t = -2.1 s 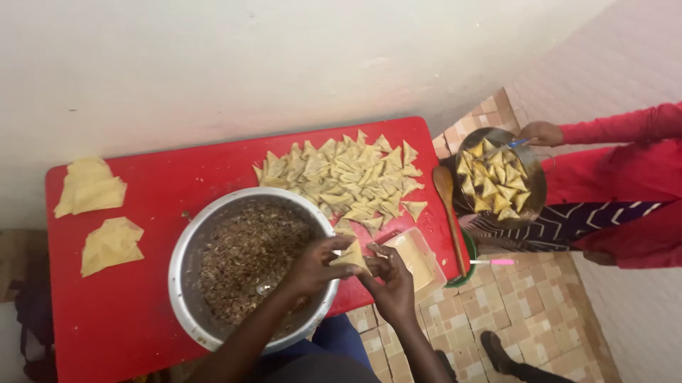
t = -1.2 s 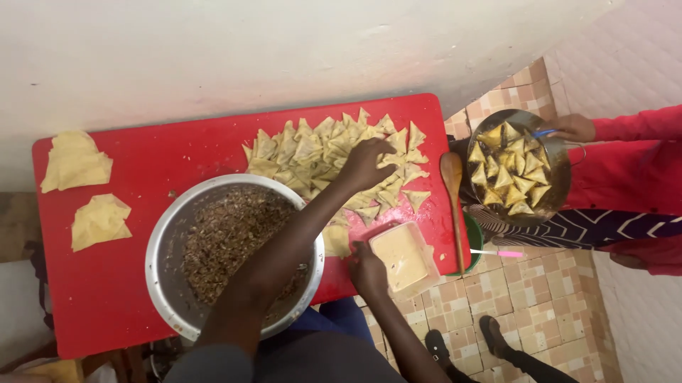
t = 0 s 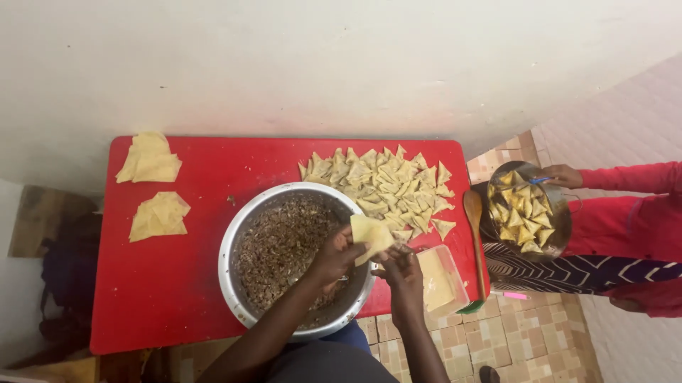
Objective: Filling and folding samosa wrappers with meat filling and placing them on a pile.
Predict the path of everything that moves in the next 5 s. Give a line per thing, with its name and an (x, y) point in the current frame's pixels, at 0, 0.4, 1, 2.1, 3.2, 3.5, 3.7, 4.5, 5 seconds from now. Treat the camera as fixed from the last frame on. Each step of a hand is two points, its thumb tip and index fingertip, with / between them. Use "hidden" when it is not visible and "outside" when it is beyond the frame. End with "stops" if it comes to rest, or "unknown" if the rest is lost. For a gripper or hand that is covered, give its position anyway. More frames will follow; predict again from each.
samosa pastry wrapper: (370, 236) (328, 254) (298, 265) (278, 265) (274, 267) (283, 273) (295, 280) (292, 270) (316, 273)
metal spoon: (299, 284) (299, 284) (299, 284) (333, 261) (311, 253) (316, 252) (312, 259) (288, 296) (288, 296)
left hand: (369, 245)/(370, 228) (329, 263)/(327, 227) (314, 290)/(300, 240) (288, 289)/(271, 243) (279, 288)/(267, 247) (293, 296)/(288, 251) (306, 304)/(305, 257) (314, 284)/(313, 274) (330, 301)/(318, 252)
right hand: (381, 255)/(387, 247) (338, 258)/(347, 242) (312, 243)/(307, 247) (347, 273)/(340, 262) (328, 267)/(322, 260) (333, 259)/(336, 255) (304, 268)/(311, 255) (303, 292)/(292, 263) (339, 261)/(339, 250)

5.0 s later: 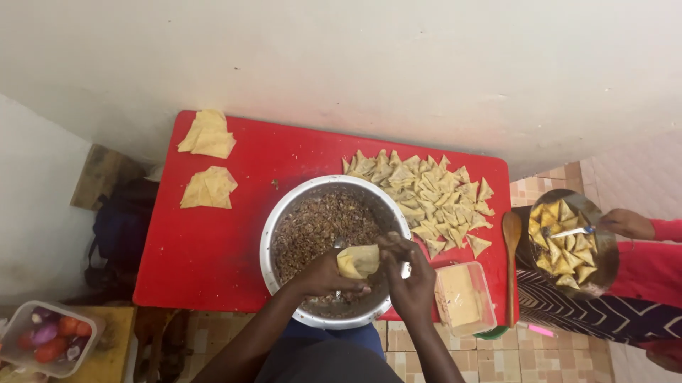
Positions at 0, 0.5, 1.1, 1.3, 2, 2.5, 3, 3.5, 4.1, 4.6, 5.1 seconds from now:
samosa pastry wrapper: (358, 261) (362, 273) (365, 265) (355, 270) (375, 257) (391, 256) (421, 286) (388, 258) (416, 269) (486, 245) (480, 223)
left hand: (367, 290)/(357, 243) (370, 293)/(376, 284) (372, 280)/(380, 271) (364, 300)/(389, 270) (378, 256)/(376, 251) (396, 258)/(394, 247) (420, 300)/(425, 274) (387, 259)/(383, 261) (424, 287)/(422, 253) (485, 261)/(474, 256) (488, 234)/(491, 219)
right hand: (385, 252)/(385, 242) (379, 289)/(371, 254) (376, 274)/(377, 258) (370, 277)/(360, 268) (437, 284)/(435, 275) (453, 321)/(445, 317) (477, 297)/(484, 284) (378, 281)/(394, 262) (418, 287)/(436, 271) (481, 316)/(487, 299) (406, 280)/(409, 270)

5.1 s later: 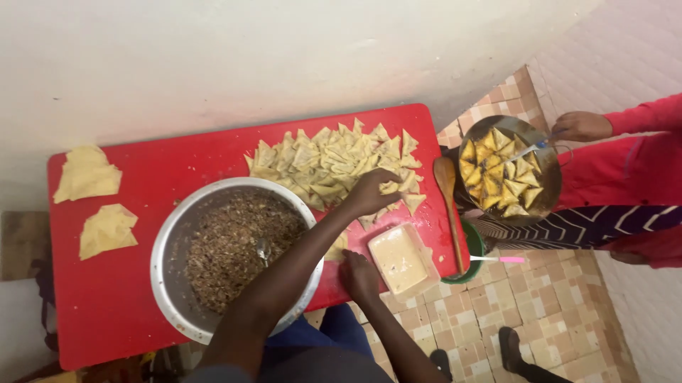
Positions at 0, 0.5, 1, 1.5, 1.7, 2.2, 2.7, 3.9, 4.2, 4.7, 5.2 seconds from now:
samosa pastry wrapper: (337, 247) (338, 243) (338, 240) (308, 223) (278, 241) (257, 263) (204, 289) (119, 316) (86, 324) (73, 326) (83, 322)
left hand: (400, 197)/(400, 180) (260, 258)/(261, 248) (262, 269)/(267, 261) (302, 274)/(314, 246) (291, 259)/(300, 234) (261, 256)/(270, 253) (241, 271)/(218, 243) (180, 313)/(165, 273) (156, 317)/(139, 274) (146, 321)/(126, 284) (149, 318)/(128, 282)
right hand: (344, 263)/(344, 251) (340, 261)/(342, 243) (345, 253)/(348, 242) (329, 238)/(339, 229) (323, 254)/(328, 246) (282, 255)/(288, 235) (237, 277)/(239, 268) (272, 254)/(276, 239) (264, 267)/(277, 266) (267, 271)/(274, 268) (247, 300)/(260, 294)

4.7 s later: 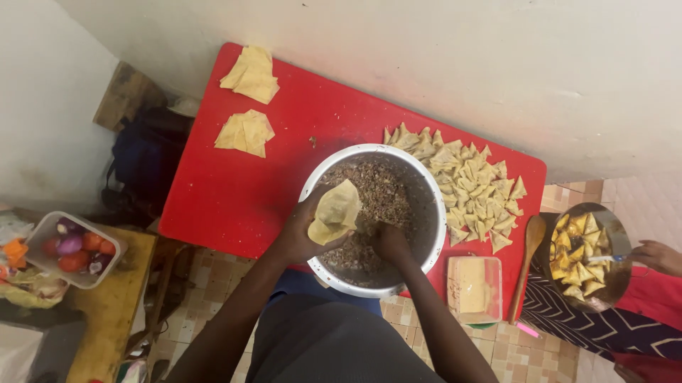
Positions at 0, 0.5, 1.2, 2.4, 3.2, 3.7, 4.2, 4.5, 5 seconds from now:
samosa pastry wrapper: (335, 213) (339, 214) (366, 220) (379, 224) (384, 248) (428, 246) (431, 229) (427, 233) (437, 254)
left hand: (343, 234)/(338, 195) (344, 233)/(340, 194) (373, 245)/(372, 195) (395, 251)/(390, 230) (396, 273)/(407, 253) (428, 243)/(430, 238) (431, 230)/(432, 219) (433, 238)/(432, 227) (435, 265)/(440, 240)
right hand: (374, 235)/(375, 235) (344, 251)/(352, 251) (416, 246)/(409, 248) (401, 255)/(401, 223) (402, 260)/(398, 241) (448, 258)/(458, 253) (472, 305)/(475, 283) (488, 306)/(483, 296) (488, 278)/(497, 262)

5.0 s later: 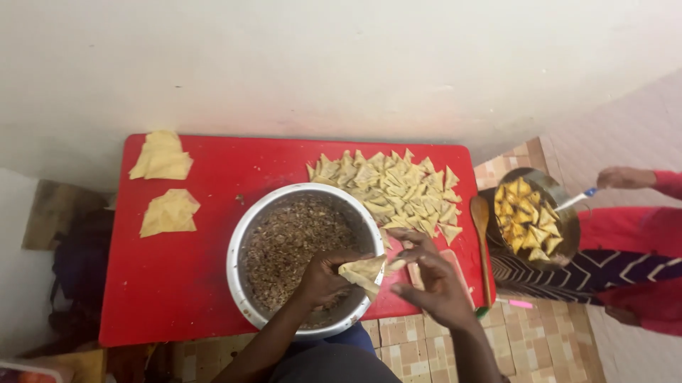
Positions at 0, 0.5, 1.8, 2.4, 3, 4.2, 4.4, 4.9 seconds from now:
samosa pastry wrapper: (364, 272) (326, 258) (452, 185) hidden hidden hidden hidden hidden
samosa pastry wrapper: (384, 260) (384, 260) (384, 260) (379, 259) (394, 239) (330, 261) (319, 272) (301, 271)
left hand: (365, 283)/(364, 258) (327, 249)/(329, 236) (458, 190)/(454, 182) (433, 216)/(429, 199) (381, 289)/(386, 271) (316, 272)/(308, 254) (323, 272)/(314, 235) (320, 301)/(304, 247)
right hand: (391, 286)/(393, 268) (330, 283)/(350, 278) (480, 312)/(475, 306) (391, 273)/(390, 256) (402, 228)/(416, 223) (343, 256)/(348, 238) (326, 267)/(330, 259) (313, 238)/(310, 221)

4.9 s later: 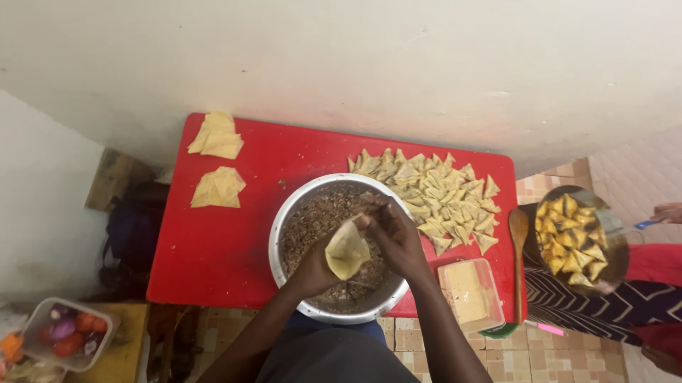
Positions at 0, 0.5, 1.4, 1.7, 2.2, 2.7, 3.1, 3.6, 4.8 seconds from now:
samosa pastry wrapper: (346, 250) (311, 241) (321, 247) (332, 250) (342, 251) (346, 240) (349, 246) (354, 257) (355, 249)
metal spoon: (360, 284) (338, 271) (369, 251) (373, 234) hidden hidden hidden hidden hidden
left hand: (358, 282)/(347, 230) (324, 269)/(313, 224) (335, 271)/(324, 220) (341, 276)/(335, 222) (360, 276)/(355, 242) (363, 260)/(354, 220) (368, 264)/(365, 232) (372, 275)/(375, 264) (356, 264)/(381, 221)
right hand: (363, 219)/(361, 203) (348, 280)/(349, 280) (382, 261)/(385, 265) (382, 249)/(390, 263) (360, 239)/(365, 218) (373, 267)/(365, 236) (377, 268)/(364, 230) (373, 281)/(357, 243) (375, 257)/(361, 237)

